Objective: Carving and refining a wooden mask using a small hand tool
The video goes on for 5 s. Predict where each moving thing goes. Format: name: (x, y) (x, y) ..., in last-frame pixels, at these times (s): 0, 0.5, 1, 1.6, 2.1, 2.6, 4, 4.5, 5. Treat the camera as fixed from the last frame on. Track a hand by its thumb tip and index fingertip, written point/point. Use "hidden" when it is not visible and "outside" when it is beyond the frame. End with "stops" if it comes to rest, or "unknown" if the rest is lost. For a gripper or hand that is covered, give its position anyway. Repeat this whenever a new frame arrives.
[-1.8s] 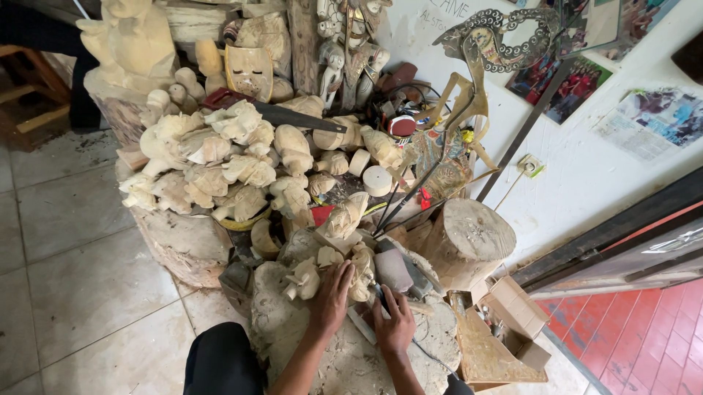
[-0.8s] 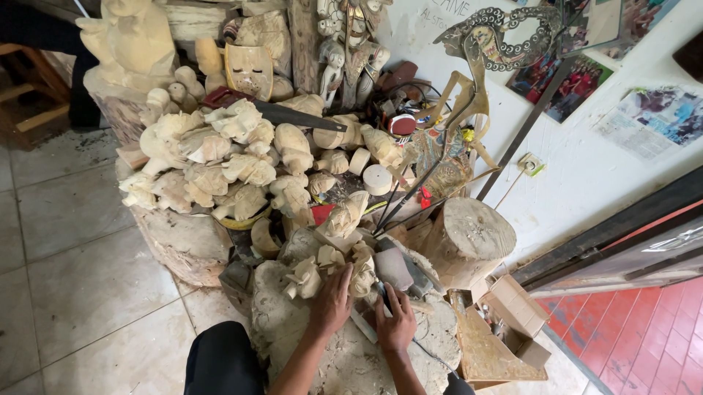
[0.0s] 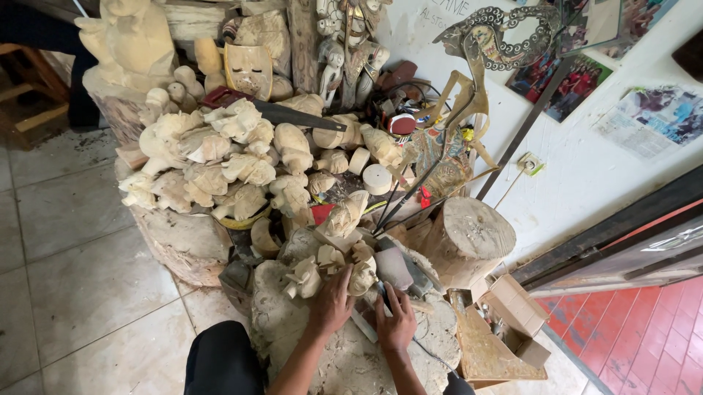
left hand: (352, 294)/(349, 264) (352, 292)/(350, 264) (351, 292)/(351, 264) (356, 293)/(346, 265) (353, 293)/(348, 263) (345, 284)/(347, 261) (358, 307)/(351, 267) (361, 303)/(339, 256) (361, 302)/(339, 256)

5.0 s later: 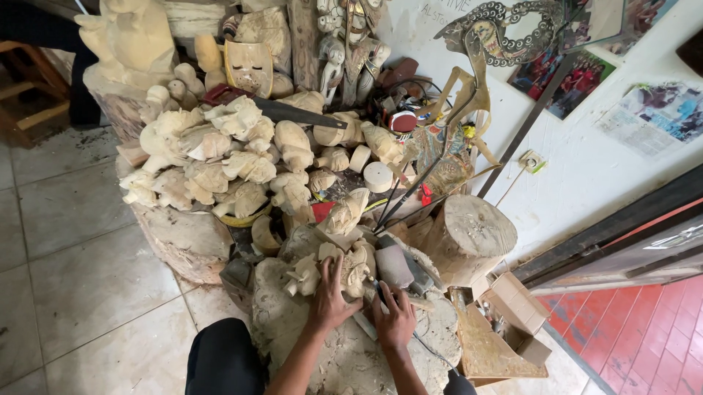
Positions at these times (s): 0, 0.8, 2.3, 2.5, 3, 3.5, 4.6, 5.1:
left hand: (361, 300)/(339, 253) (360, 302)/(341, 255) (358, 298)/(350, 265) (359, 295)/(350, 263) (361, 290)/(350, 261) (359, 289)/(347, 258) (352, 288)/(348, 258) (347, 288)/(348, 259)

